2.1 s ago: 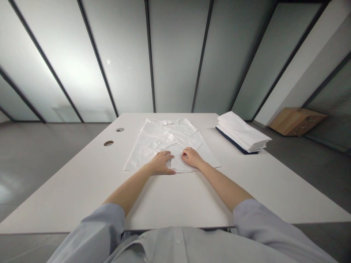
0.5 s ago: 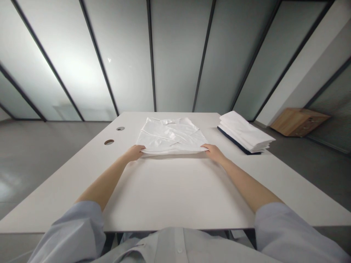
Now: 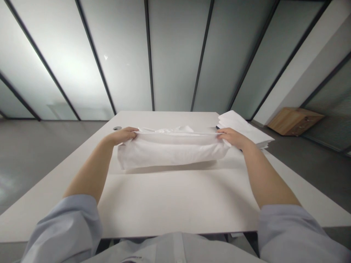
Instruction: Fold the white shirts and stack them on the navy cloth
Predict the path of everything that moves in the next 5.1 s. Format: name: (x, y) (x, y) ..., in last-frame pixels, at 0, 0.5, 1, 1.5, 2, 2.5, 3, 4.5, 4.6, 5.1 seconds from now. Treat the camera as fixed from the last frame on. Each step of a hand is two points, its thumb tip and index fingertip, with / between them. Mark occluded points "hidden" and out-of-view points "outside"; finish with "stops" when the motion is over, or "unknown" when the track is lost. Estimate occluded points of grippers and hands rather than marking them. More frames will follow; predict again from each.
white shirt: (173, 148) (170, 149) (176, 159) (172, 148) (171, 150) (170, 150) (170, 148) (175, 142) (175, 142) (170, 144)
right hand: (216, 137)/(212, 137) (195, 141)/(194, 142) (210, 142)/(209, 143) (200, 128)/(200, 128) (182, 131)/(183, 127) (191, 139)/(194, 136) (190, 138)/(193, 136) (195, 142)/(199, 136) (192, 141)/(193, 134) (185, 142)/(182, 142)

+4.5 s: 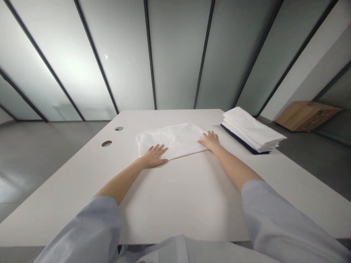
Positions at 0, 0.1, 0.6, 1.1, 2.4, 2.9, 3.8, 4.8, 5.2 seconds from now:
white shirt: (177, 142) (176, 142) (172, 143) (176, 149) (177, 155) (174, 156) (176, 155) (175, 136) (174, 136)
left hand: (167, 160)/(167, 148) (170, 158)/(168, 147) (189, 162)/(181, 155) (165, 146)/(163, 140) (159, 142)/(150, 135) (157, 146)/(157, 137) (157, 137)/(154, 139) (157, 149)/(159, 145) (153, 146)/(152, 139)
right hand: (198, 141)/(202, 135) (195, 140)/(196, 133) (187, 142)/(184, 141) (194, 143)/(196, 143) (194, 142)/(195, 139) (194, 147)/(190, 139) (198, 134)/(197, 133) (197, 148)/(193, 144) (197, 149)/(191, 143)

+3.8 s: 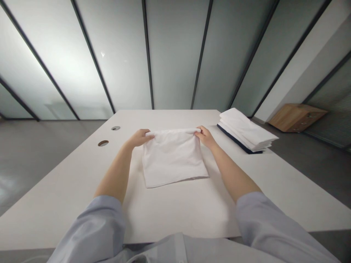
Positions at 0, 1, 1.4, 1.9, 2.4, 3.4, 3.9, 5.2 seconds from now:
white shirt: (173, 155) (173, 135) (171, 136) (172, 137) (172, 136) (174, 137) stops
left hand: (155, 137)/(152, 138) (155, 149)/(156, 144) (150, 146)/(149, 138) (148, 143)/(148, 144) (150, 142)/(149, 143) (155, 149)/(157, 138) (153, 148)/(156, 143) (155, 151)/(154, 139)
right hand: (195, 133)/(194, 132) (195, 148)/(190, 143) (194, 149)/(188, 143) (194, 148)/(188, 143) (194, 146)/(190, 142) (195, 148)/(189, 141) (190, 150)/(187, 143) (191, 145)/(191, 144)

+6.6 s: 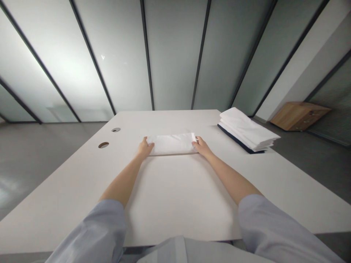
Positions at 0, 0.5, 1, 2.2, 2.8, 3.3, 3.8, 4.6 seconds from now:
white shirt: (173, 144) (174, 146) (174, 146) (172, 150) (196, 147) (210, 143) (242, 113) (246, 119)
left hand: (152, 144)/(147, 138) (156, 148)/(161, 143) (162, 150)/(157, 140) (141, 138)/(143, 139) (143, 138)/(145, 139) (143, 140)/(145, 141) stops
right hand: (193, 143)/(193, 138) (191, 145)/(186, 141) (189, 145)/(187, 142) (177, 152)/(178, 149) (200, 148)/(199, 146) (215, 138)/(215, 136) (252, 105)/(252, 106) (247, 123)/(253, 121)

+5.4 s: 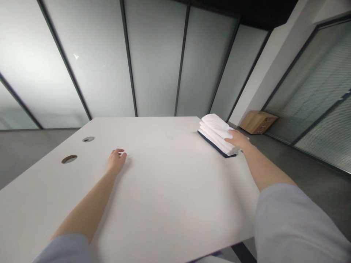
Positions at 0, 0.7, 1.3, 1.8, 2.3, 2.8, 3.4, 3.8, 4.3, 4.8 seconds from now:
left hand: (124, 154)/(125, 152) (127, 154)/(127, 151) (142, 160)/(137, 151) (144, 162)/(137, 154) unknown
right hand: (225, 139)/(227, 131) (204, 135)/(205, 127) (160, 159)/(164, 150) stops

